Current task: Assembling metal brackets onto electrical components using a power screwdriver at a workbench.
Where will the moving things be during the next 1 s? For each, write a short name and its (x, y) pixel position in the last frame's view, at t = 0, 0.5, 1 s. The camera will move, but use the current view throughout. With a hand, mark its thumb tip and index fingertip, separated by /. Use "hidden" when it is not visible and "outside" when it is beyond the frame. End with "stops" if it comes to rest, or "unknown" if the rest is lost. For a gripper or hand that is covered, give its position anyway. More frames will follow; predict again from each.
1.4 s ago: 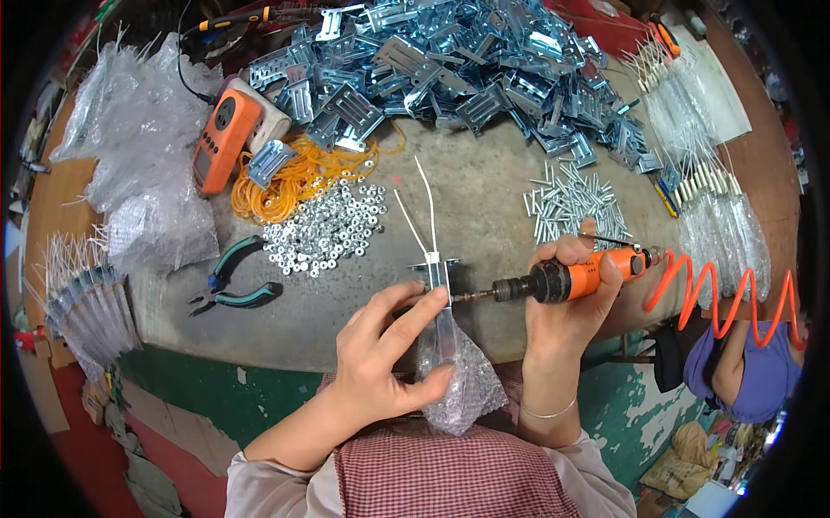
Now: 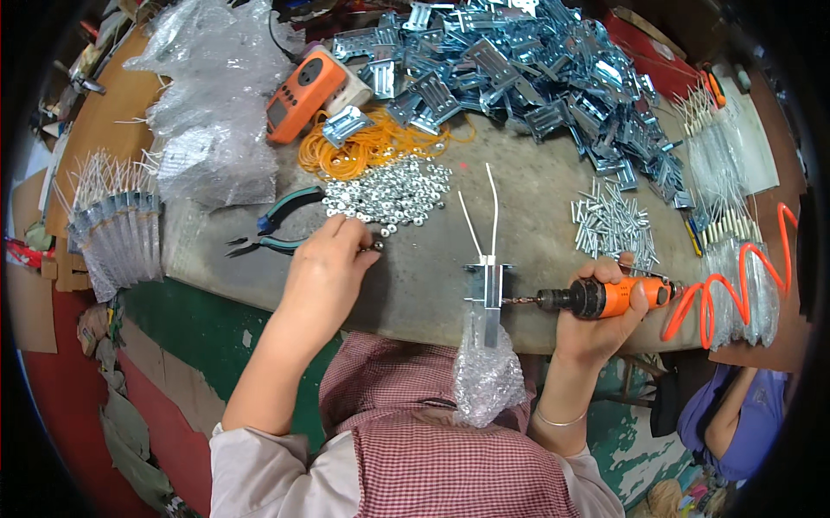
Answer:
small silver nut: (377, 245) (390, 265) (467, 306)
left hand: (366, 254)/(361, 244) (384, 269)/(382, 260) (460, 312)/(460, 302)

